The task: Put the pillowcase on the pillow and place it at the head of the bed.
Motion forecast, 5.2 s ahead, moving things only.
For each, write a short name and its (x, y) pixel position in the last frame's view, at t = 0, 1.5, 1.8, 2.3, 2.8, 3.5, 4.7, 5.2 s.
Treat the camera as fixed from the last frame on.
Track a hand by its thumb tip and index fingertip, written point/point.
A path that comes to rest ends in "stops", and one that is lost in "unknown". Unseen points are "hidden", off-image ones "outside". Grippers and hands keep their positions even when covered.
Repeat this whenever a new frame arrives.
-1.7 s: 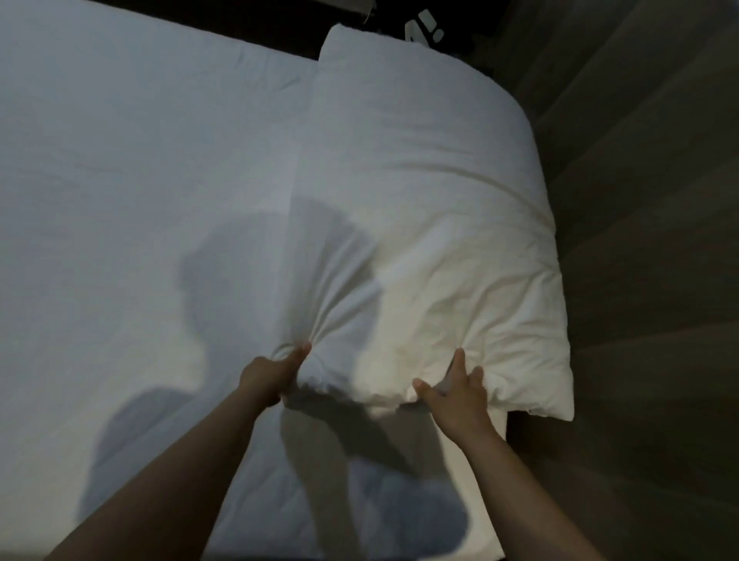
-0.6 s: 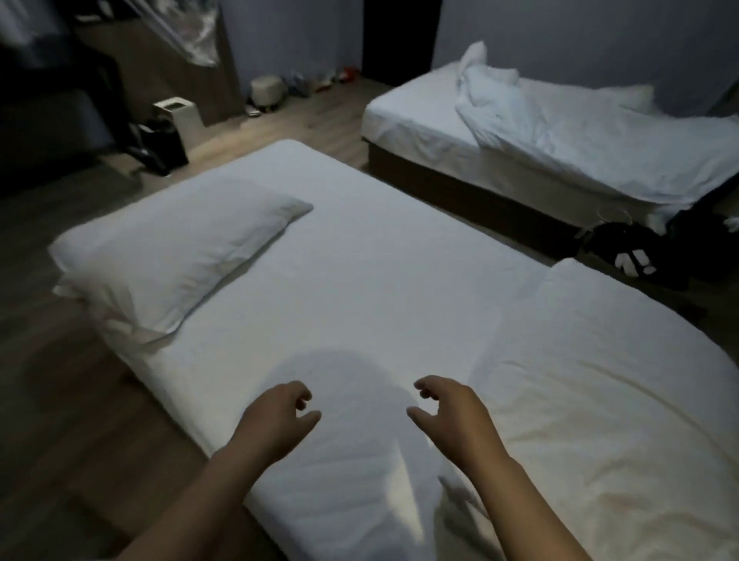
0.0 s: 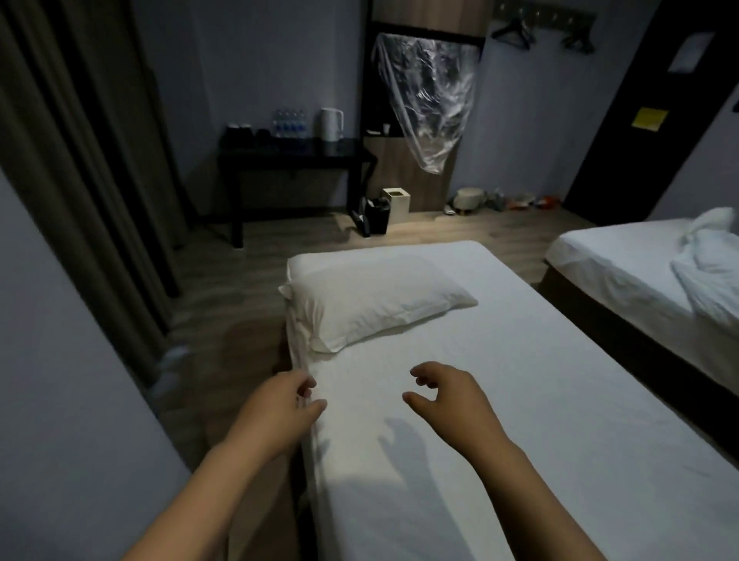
white pillow in pillowcase: (375, 298) (375, 298) (375, 298) (375, 298) (375, 298) (375, 298) (336, 263) (323, 256)
left hand: (325, 400)/(317, 388) (295, 248)/(289, 247) (284, 227)/(280, 224) (301, 224)/(301, 223) (330, 231)/(328, 232) (353, 252)/(347, 253) (355, 224)/(344, 232) (355, 217)/(346, 227)
right hand: (405, 390)/(409, 366) (340, 255)/(345, 249) (332, 239)/(339, 235) (344, 242)/(351, 242) (371, 250)/(381, 257) (379, 278)/(385, 299) (363, 257)/(352, 269) (316, 243)/(307, 249)

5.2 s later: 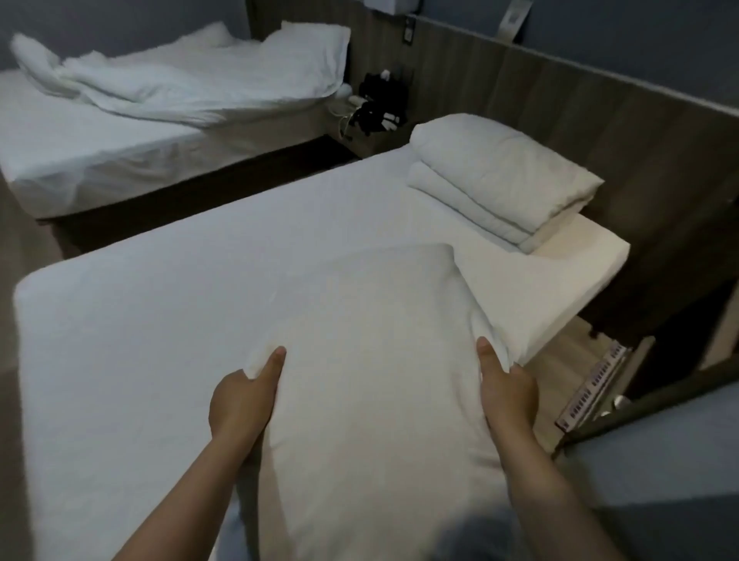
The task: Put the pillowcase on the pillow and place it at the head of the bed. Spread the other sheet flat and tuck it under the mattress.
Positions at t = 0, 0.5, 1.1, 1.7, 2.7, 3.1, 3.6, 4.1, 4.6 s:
white pillow in pillowcase: (375, 405) (536, 393) (608, 345) (630, 266) (700, 173) (673, 146) (628, 105) (560, 119) (547, 131)
left hand: (276, 346)/(268, 388) (444, 318)/(424, 358) (537, 274)/(510, 307) (573, 208)/(553, 234) (655, 113)/(634, 140) (630, 95)/(609, 124) (589, 75)/(587, 95) (564, 112)/(530, 126) (561, 140)/(544, 141)
right hand: (484, 336)/(482, 366) (686, 356)/(667, 369) outside/(738, 348) outside outside outside (672, 64)/(674, 71) (578, 94)/(582, 90) (566, 143)/(567, 135)

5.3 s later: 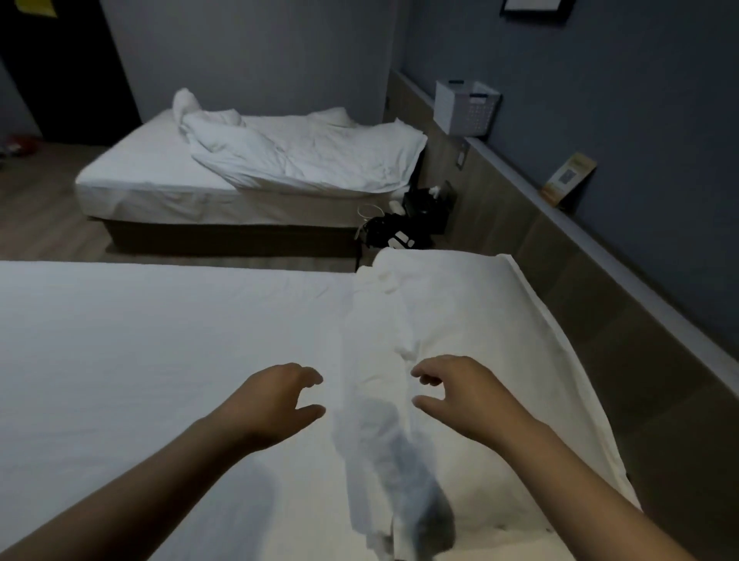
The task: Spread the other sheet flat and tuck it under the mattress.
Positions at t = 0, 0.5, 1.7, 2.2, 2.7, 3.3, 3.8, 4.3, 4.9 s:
left hand: (328, 400)/(327, 369) outside unknown
right hand: (412, 393)/(407, 366) (71, 432)/(79, 382) unknown

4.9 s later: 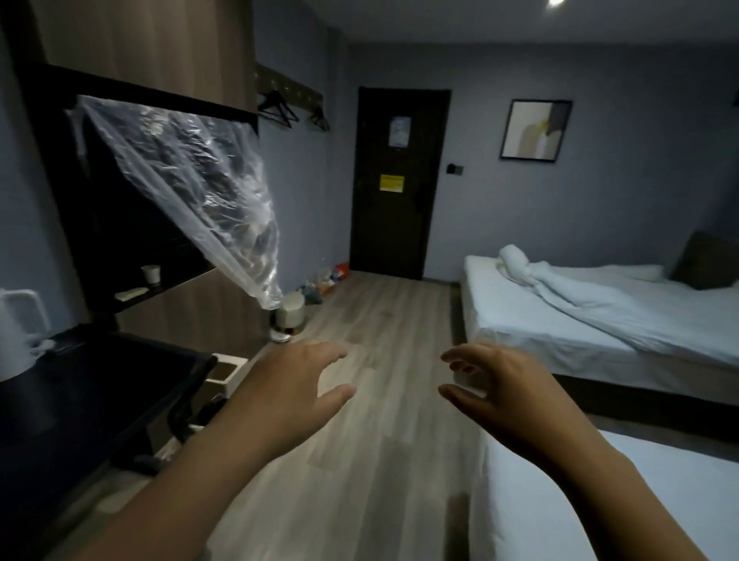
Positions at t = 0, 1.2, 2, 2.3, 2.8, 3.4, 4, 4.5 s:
left hand: (362, 381)/(356, 340) (436, 246)/(441, 237) (472, 232)/(476, 227) (481, 231)/(485, 227) (506, 231)/(511, 229) (541, 240)/(543, 239) (545, 248)/(546, 249) (549, 260)/(548, 261)
right hand: (434, 388)/(430, 354) (460, 259)/(466, 253) (491, 239)/(497, 235) (500, 237)/(506, 235) (521, 239)/(527, 238) (559, 243)/(563, 244) (564, 256)/(567, 257) (572, 274)/(574, 276)

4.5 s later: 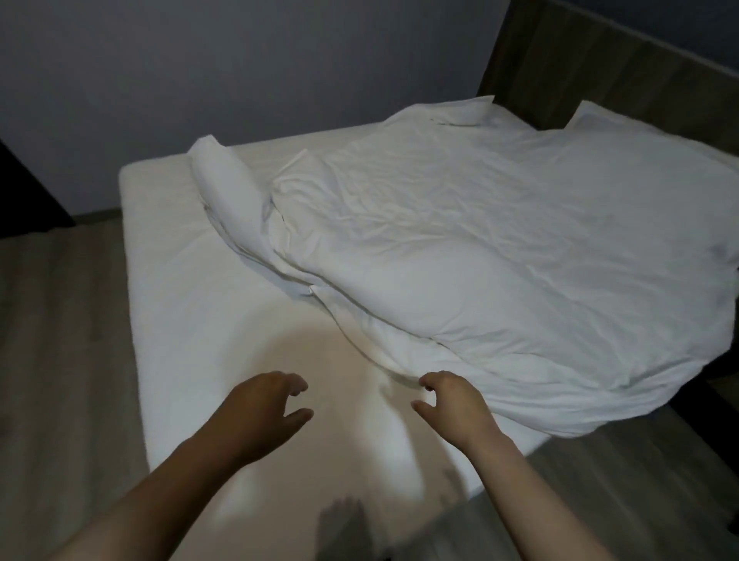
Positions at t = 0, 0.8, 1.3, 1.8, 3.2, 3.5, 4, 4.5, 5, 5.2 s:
crumpled white sheet: (473, 254) (447, 263) (462, 268) (462, 269) (486, 311) (489, 314) (473, 316) (490, 329) (500, 344) (501, 353)
left hand: (317, 402)/(314, 375) (364, 378)/(359, 363) (376, 361)/(373, 338) (389, 337)/(376, 350) outside outside outside (358, 514)/(371, 506) outside outside
right hand: (413, 397)/(417, 376) (410, 382)/(415, 385) (427, 369)/(426, 381) (439, 377)/(436, 392) (490, 560)/outside (497, 554)/outside outside outside outside outside

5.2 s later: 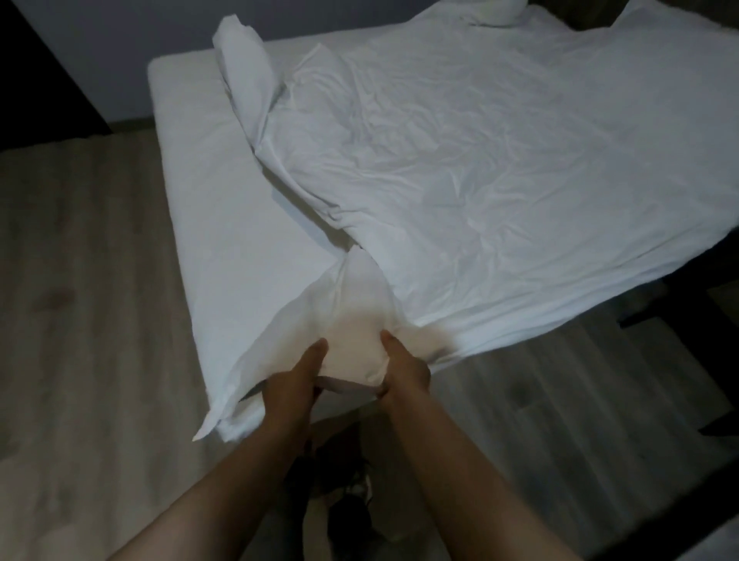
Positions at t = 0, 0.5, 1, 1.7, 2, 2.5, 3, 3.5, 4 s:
crumpled white sheet: (479, 179) (432, 193) (282, 210) (260, 219) (274, 248) (247, 283) (281, 272) (461, 202) (461, 202)
left hand: (324, 342)/(308, 339) (242, 343)/(236, 344) (133, 410)/(123, 414) (112, 479)/(117, 457) (74, 393)/(111, 411) (154, 352)/(126, 361) (106, 411)/(104, 423) (44, 395)/(35, 406) outside
right hand: (378, 333)/(387, 355) (376, 374)/(394, 376) (206, 340)/(215, 385) (191, 334)/(189, 335) (163, 383)/(174, 389) (89, 461)/(115, 473) (152, 472)/(147, 499) (166, 377)/(162, 390) (75, 273)/(89, 276)

